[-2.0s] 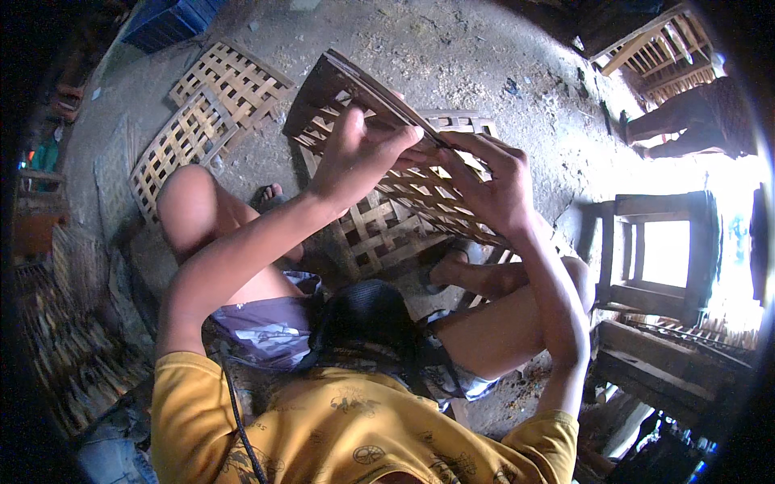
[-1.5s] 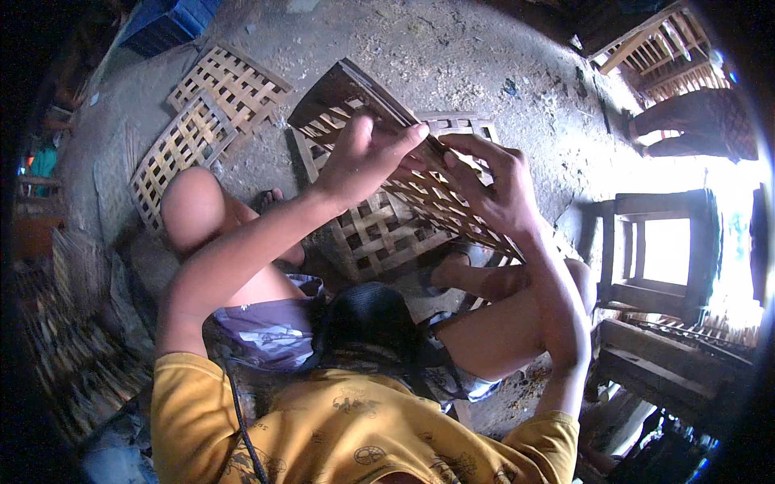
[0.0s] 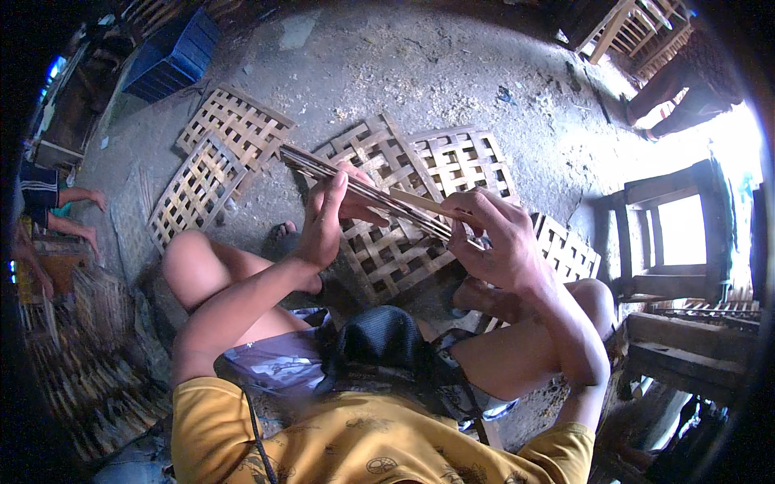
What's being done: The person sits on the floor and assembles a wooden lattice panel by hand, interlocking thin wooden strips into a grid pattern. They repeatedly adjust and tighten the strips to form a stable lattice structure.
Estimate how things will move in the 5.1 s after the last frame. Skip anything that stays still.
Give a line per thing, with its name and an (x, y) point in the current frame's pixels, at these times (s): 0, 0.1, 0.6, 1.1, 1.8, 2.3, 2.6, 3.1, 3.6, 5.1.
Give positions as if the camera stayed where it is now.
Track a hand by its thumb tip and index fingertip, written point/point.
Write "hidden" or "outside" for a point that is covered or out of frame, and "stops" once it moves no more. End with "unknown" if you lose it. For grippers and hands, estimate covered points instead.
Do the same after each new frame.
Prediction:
woven bamboo lattice panel: (385, 206) (384, 206) (387, 205) (391, 202) (413, 201) (417, 195) (425, 185) (434, 199) (433, 198) (430, 191)
thin bamboo strip: (430, 204) (429, 206) (440, 206) (437, 209) (465, 190) (491, 175) (536, 133) (483, 131) (485, 143) (501, 135)
left hand: (336, 171)/(369, 184) (327, 170)/(370, 186) (321, 163)/(376, 185) (368, 172)/(402, 181) (400, 177)/(387, 168) (363, 120)/(361, 106) (381, 120)/(370, 104) (409, 147)/(404, 128) (411, 148)/(403, 121) (410, 139)/(401, 108)
right hand: (454, 221)/(445, 208) (459, 222)/(451, 210) (475, 221)/(468, 203) (464, 229)/(463, 217) (490, 204)/(487, 194) (510, 183)/(504, 176) (563, 161)/(558, 143) (528, 147)/(520, 135) (521, 183)/(519, 154) (542, 167)/(539, 139)

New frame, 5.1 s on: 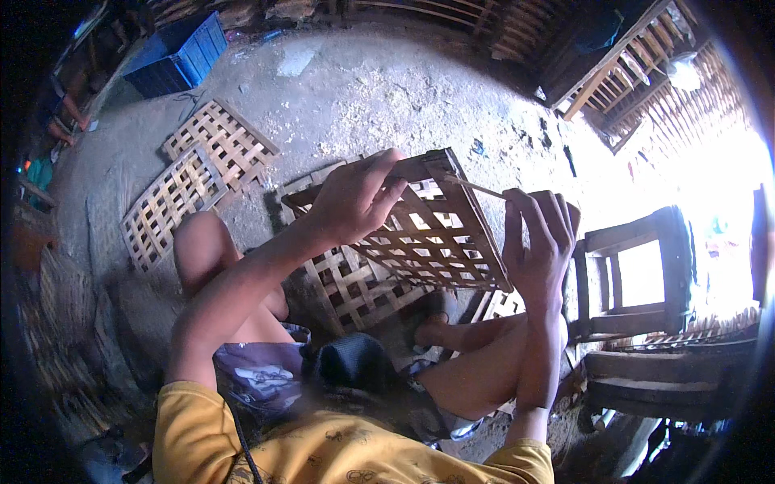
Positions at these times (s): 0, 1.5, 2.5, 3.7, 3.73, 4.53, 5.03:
woven bamboo lattice panel: (414, 230) (424, 235) (422, 232) (401, 243) (402, 243) (405, 231) (403, 231)
thin bamboo strip: (478, 188) (459, 176) (445, 174) (443, 194) (444, 195) (445, 183) (443, 181)
left hand: (402, 184)/(399, 157) (413, 194)/(406, 173) (417, 188)/(407, 168) (417, 193)/(393, 190) (418, 192)/(394, 188) (426, 177)/(401, 176) (427, 181)/(401, 177)
right hand: (509, 215)/(509, 193) (476, 188)/(494, 178) (453, 179)/(475, 178) (457, 204)/(466, 206) (458, 205)/(467, 207) (457, 200)/(459, 198) (453, 198)/(456, 194)

